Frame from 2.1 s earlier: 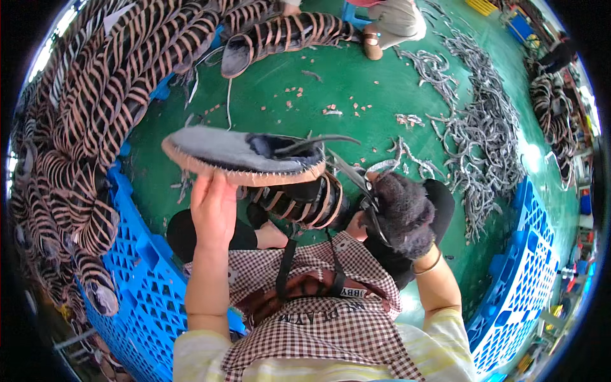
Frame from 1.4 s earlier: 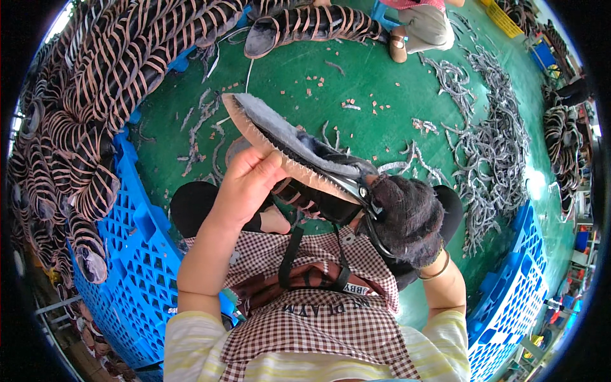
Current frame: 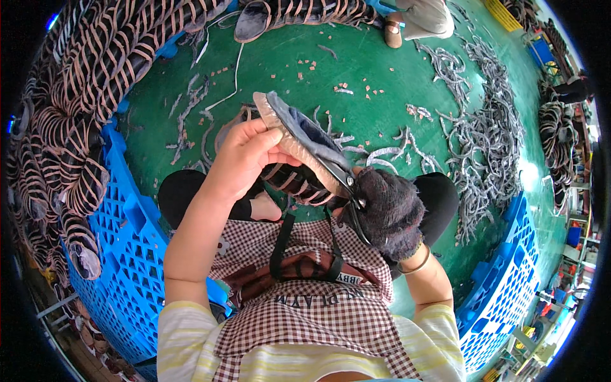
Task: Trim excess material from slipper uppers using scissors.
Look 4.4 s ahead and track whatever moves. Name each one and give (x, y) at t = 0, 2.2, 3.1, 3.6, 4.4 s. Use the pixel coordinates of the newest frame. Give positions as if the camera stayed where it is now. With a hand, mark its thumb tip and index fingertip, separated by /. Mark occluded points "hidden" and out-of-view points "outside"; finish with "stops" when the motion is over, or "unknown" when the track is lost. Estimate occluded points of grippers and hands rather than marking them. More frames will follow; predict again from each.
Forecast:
black-handled scissors: (353, 196) (351, 159) (404, 160) (410, 162) (376, 170)
fur-lined black slipper upper: (302, 146) (225, 143) (231, 144) (216, 144) hidden
stack of nested slipper uppers: (291, 179) (279, 169) (284, 176) (274, 173) (274, 168)
white tying strap: (234, 81) (234, 81) (234, 81) (234, 81) (367, 138)
left hand: (277, 129)/(297, 131) (222, 147)/(221, 153) (231, 147)/(234, 150) (219, 153)/(222, 157) (244, 152)/(250, 156)
right hand: (342, 209)/(360, 172) (355, 171)/(359, 165) (409, 166)/(408, 156) (397, 168)/(403, 169) (325, 139)/(327, 137)

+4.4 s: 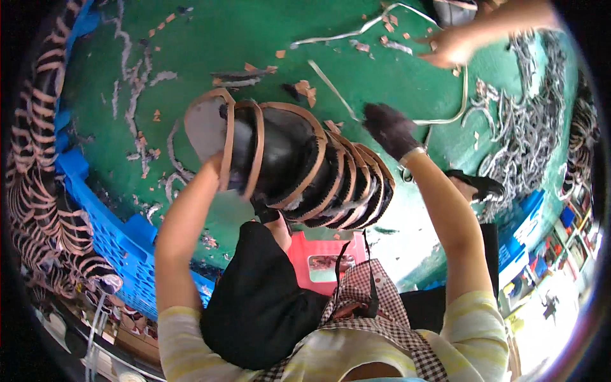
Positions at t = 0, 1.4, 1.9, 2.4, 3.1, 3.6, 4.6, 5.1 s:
stack of nested slipper uppers: (291, 162) (376, 203) (398, 117) (372, 103) (326, 129) (323, 120) (294, 83) (332, 102)
white tying strap: (425, 121) (456, 125) (485, 110) (475, 53) (280, 133) (264, 133) (217, 103) (285, 89)
left hand: (242, 146)/(253, 149) (453, 304)/(447, 299) (346, 138)/(347, 139) (268, 110)/(272, 105) (293, 144)/(298, 148) (273, 154)/(277, 161) (215, 112)/(220, 116) (301, 110)/(309, 113)
right hand: (370, 126)/(371, 119) (356, 153)/(351, 133) (318, 68)/(324, 60) (371, 130)/(381, 103) (318, 139)/(308, 116) (365, 172)/(370, 166) (365, 61)/(369, 34) (371, 85)/(374, 70)

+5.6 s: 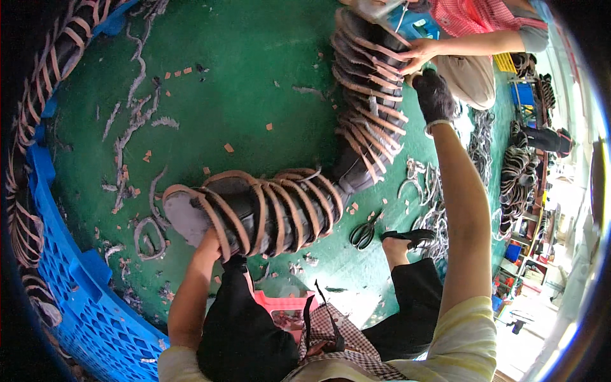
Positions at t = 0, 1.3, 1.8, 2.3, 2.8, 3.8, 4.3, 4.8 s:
stack of nested slipper uppers: (258, 214) (225, 236) (222, 228) (228, 227) (221, 227) (225, 229) (230, 231) (262, 221)
long stack of nested slipper uppers: (370, 100) (220, 130) (219, 126) (225, 124) (222, 126) (230, 123) (233, 127) (264, 129)
white tying strap: hidden (185, 223) (204, 180) (230, 201) (194, 189) (234, 205) (246, 183) (274, 152)
left hand: (225, 220)/(233, 213) (198, 203)/(202, 210) (239, 228)/(238, 225) (226, 203)/(224, 198) (231, 224)/(230, 230) (229, 187)/(231, 180) (225, 196)/(225, 191) (270, 187)/(256, 171)
right hand: (410, 76)/(416, 75) (226, 216)/(227, 205) (233, 201)/(239, 189) (237, 189)/(228, 185) (235, 208)/(231, 200) (234, 190)/(222, 185) (240, 185)/(236, 173) (334, 213)/(327, 205)

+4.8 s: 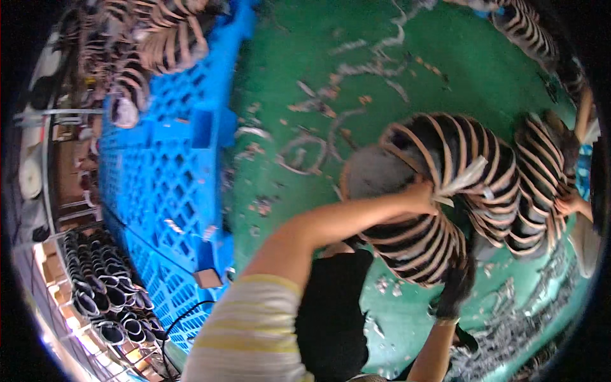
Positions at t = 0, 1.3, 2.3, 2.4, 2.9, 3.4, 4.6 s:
black-handled scissors: (440, 301) (440, 301) (440, 301) (440, 301) (442, 299) (453, 305) (487, 378)
bunch of gray fur trimmings: hidden hidden (436, 197) (436, 197) (436, 197) (418, 252) hidden
fur-lined black slipper upper: hidden hidden (507, 178) (507, 178) (507, 178) (507, 178) (477, 374)

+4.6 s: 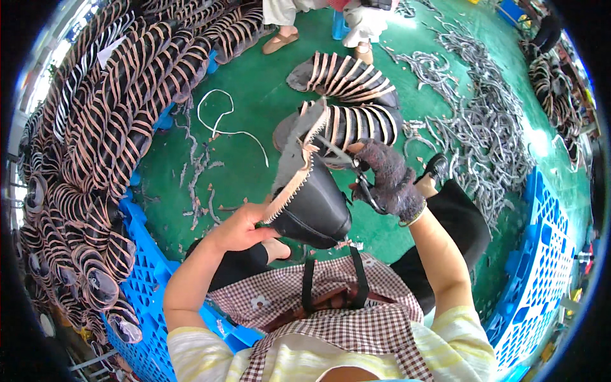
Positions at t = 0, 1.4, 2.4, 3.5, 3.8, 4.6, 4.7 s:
black-handled scissors: (357, 170) (366, 236) (432, 210) (451, 179) (435, 161) (392, 157) (391, 159)
fur-lined black slipper upper: (307, 186) (306, 178) (373, 186) (364, 213) (327, 155) (270, 209) (271, 212)
left hand: (275, 235)/(286, 217) (290, 152)/(293, 135) (366, 166)/(374, 161) (325, 156)/(330, 155) (344, 228)/(355, 207) (311, 241)/(313, 231) (310, 241)/(312, 231)
right hand: (354, 185)/(355, 149) (392, 218)/(382, 196) (413, 210)/(426, 181) (421, 196)/(426, 165) (397, 171)/(412, 143) (364, 181)/(372, 144) (369, 182)/(371, 149)

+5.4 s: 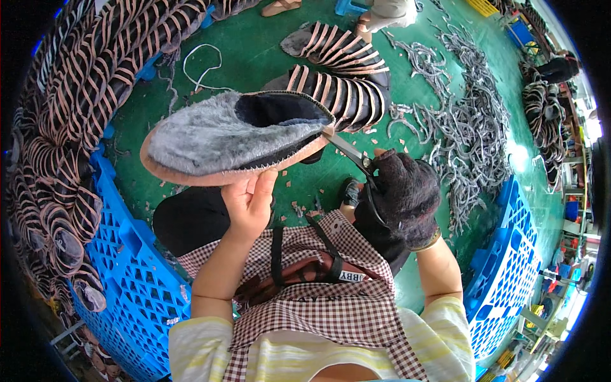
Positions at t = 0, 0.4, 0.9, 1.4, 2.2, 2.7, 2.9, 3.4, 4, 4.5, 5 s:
black-handled scissors: (363, 163) (353, 177) (348, 194) (340, 179) (341, 184) (336, 193) (338, 193) (378, 159) (352, 183) (334, 187) (326, 187)
fur-lined black slipper upper: (239, 137) (262, 146) (279, 142) (292, 139) (295, 135) (291, 148) (293, 146) (313, 163) (255, 142) (260, 151) (265, 150)
left hand: (269, 172)/(269, 164) (252, 170)/(261, 161) (291, 178)/(300, 175) (327, 191)/(326, 187) (270, 137)/(288, 138) (281, 163)/(292, 164) (296, 174)/(298, 177) (268, 172)/(278, 169) (211, 142)/(225, 126) (235, 161)/(245, 157) (266, 175)/(269, 179)
right hand: (368, 189)/(379, 162) (363, 200)/(366, 158) (345, 216)/(355, 173) (336, 210)/(348, 170) (331, 212)/(348, 167) (330, 215)/(340, 178) (332, 212)/(340, 179) (356, 181)/(356, 170) (345, 201)/(358, 167) (335, 205)/(342, 173) (326, 215)/(336, 175)

